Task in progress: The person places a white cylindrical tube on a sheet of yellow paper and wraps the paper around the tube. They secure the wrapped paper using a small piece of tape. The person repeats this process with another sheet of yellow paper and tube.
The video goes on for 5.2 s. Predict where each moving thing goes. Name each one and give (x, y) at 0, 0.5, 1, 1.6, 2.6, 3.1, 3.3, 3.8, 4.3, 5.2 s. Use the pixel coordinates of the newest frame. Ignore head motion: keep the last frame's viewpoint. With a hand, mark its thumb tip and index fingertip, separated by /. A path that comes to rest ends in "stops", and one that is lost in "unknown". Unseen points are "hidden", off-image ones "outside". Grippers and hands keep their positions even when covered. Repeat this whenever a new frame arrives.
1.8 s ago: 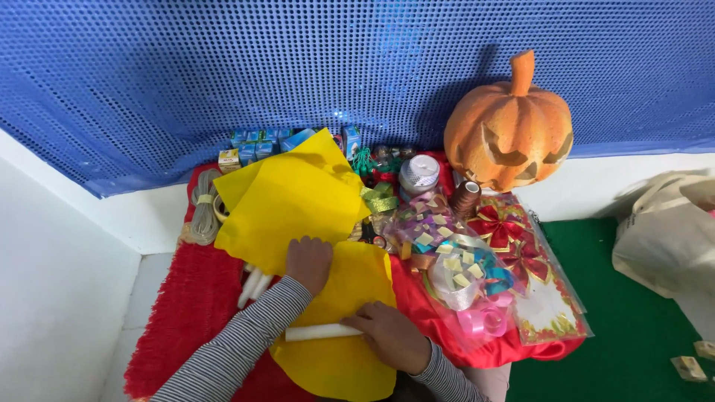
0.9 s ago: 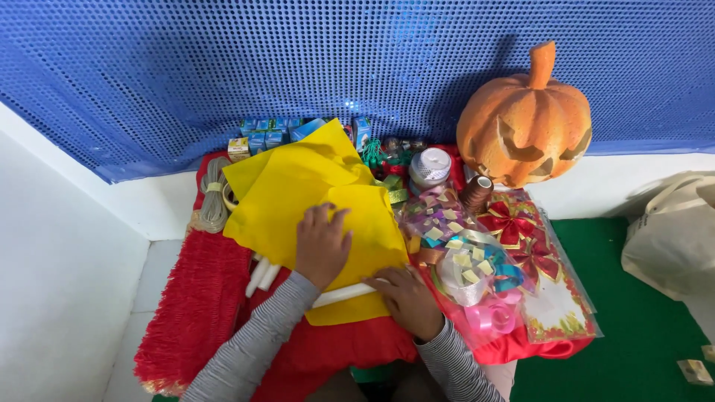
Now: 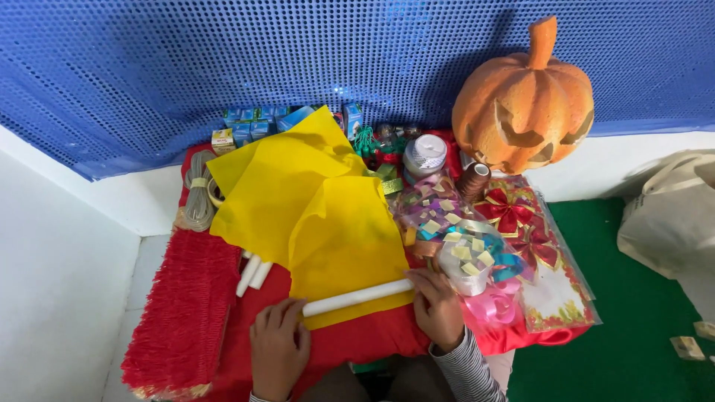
left hand: (299, 328)/(303, 301) (301, 326)/(298, 297) (303, 327)/(303, 303) (304, 325)/(302, 304) (299, 338)/(302, 304) (305, 330)/(302, 303) (305, 330)/(301, 303) (332, 325)/(334, 300) (346, 311)/(345, 297) (347, 300)/(343, 299)
right hand: (417, 289)/(406, 271) (406, 292)/(395, 279) (421, 293)/(404, 273) (409, 291)/(401, 279) (422, 298)/(402, 279) (419, 308)/(401, 279) (412, 304)/(401, 278) (413, 305)/(401, 278) (413, 305)/(401, 279) (374, 295)/(370, 280)

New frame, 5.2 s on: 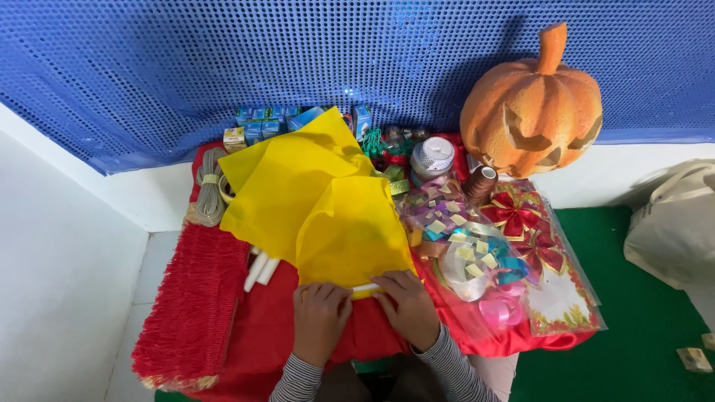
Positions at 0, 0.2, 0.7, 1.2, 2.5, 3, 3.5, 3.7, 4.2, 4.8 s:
left hand: (350, 297)/(347, 295) (350, 297)/(346, 297) (349, 298)/(345, 293) (350, 300)/(346, 296) (367, 291)/(366, 287) stops
right hand: (377, 292)/(374, 277) (376, 288)/(374, 279) (374, 287)/(373, 283) (375, 283)/(374, 288) (378, 285)/(378, 285) (408, 286)/(409, 277) (383, 302)/(380, 293) (383, 295)/(381, 290) (396, 287)/(384, 277) (398, 284)/(397, 282)

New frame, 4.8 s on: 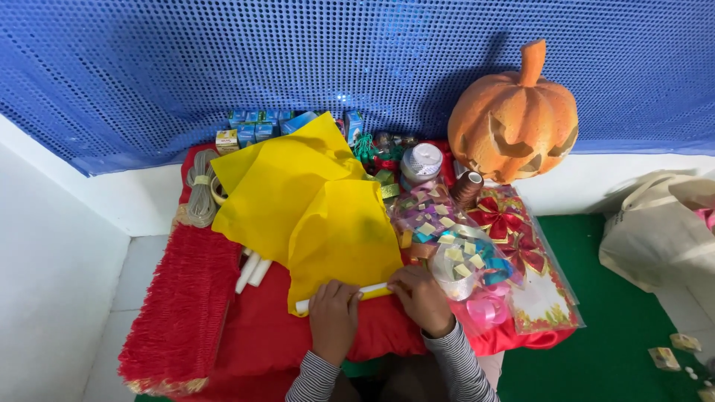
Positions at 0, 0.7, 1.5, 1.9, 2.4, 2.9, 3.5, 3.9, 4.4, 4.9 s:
small piece of beige tape: hidden hidden hidden hidden hidden (446, 239) (400, 279) stops
right hand: (389, 286)/(388, 283) (392, 281)/(391, 283) (421, 304)/(423, 287) (482, 242)/(474, 231) (447, 237)/(439, 231) (452, 233)/(447, 233) (403, 281)/(403, 286) (395, 284)/(388, 283) (402, 284)/(392, 281) (398, 284)/(389, 271)

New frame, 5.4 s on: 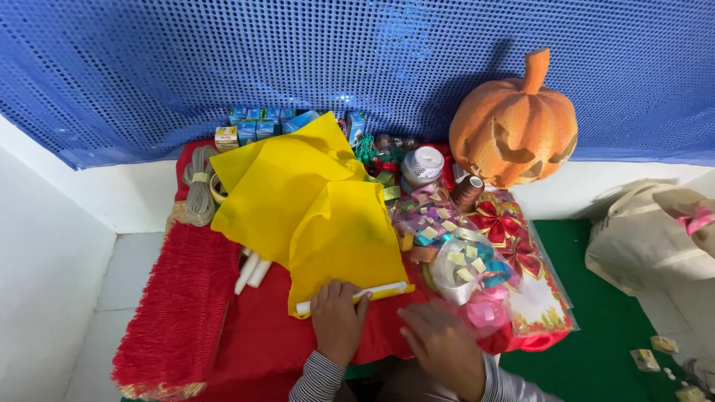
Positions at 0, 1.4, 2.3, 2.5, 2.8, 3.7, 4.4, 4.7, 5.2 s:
small piece of beige tape: hidden hidden hidden hidden hidden (476, 273) (477, 280) (411, 305) (378, 274)
right hand: (403, 330)/(399, 313) (404, 315)/(395, 282) (424, 307)/(409, 276) (415, 305)/(394, 282) (413, 299)/(395, 279) (473, 276)/(471, 270) (479, 282)/(480, 281) (415, 310)/(415, 304) (371, 302)/(382, 275)

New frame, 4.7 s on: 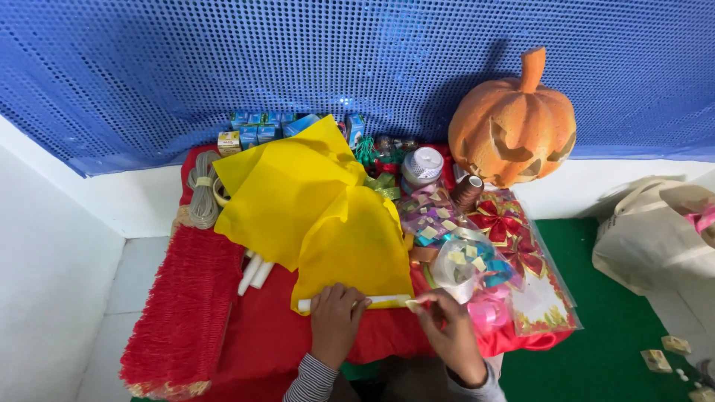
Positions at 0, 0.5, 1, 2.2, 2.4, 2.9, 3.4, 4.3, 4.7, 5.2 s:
small piece of beige tape: (412, 304) (379, 274) (382, 272) (370, 300) (368, 302) stops
left hand: (367, 300)/(361, 300) (366, 299)/(360, 300) (355, 304)/(363, 295) stops
right hand: (416, 308)/(416, 303) (373, 301)/(383, 275) (374, 302)/(388, 274) (375, 301)/(366, 292) (375, 302)/(370, 295) (368, 300)/(363, 301) (370, 301)/(356, 283) (362, 302)/(362, 275) (372, 305)/(370, 273) (360, 306)/(364, 272)

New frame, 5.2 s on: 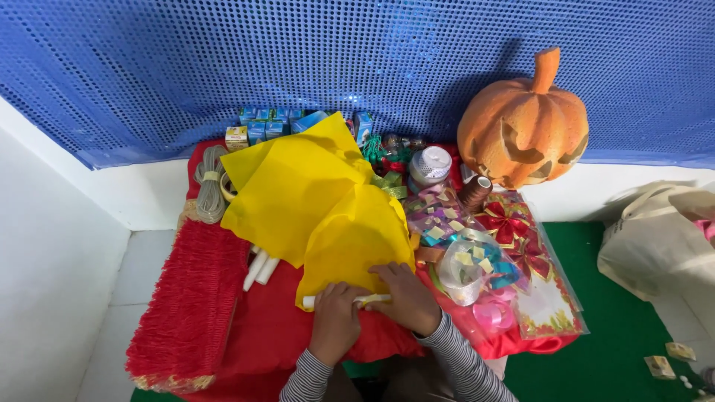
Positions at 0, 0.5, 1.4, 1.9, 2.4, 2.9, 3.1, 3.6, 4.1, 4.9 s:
left hand: (359, 301)/(368, 293) (358, 303)/(363, 286) (357, 308)/(362, 288) (357, 307)/(362, 289) (358, 305)/(371, 300) (360, 302)/(372, 293) (359, 304)/(368, 294) (359, 300)/(368, 291) (323, 308)/(316, 290) (316, 300)/(313, 293)
right hand: (366, 305)/(369, 271) (368, 295)/(367, 286) (377, 297)/(377, 297) (377, 301)/(378, 299) (375, 295)/(377, 292) (382, 298)/(377, 294) (374, 305)/(367, 294) (369, 303)/(367, 296) stops

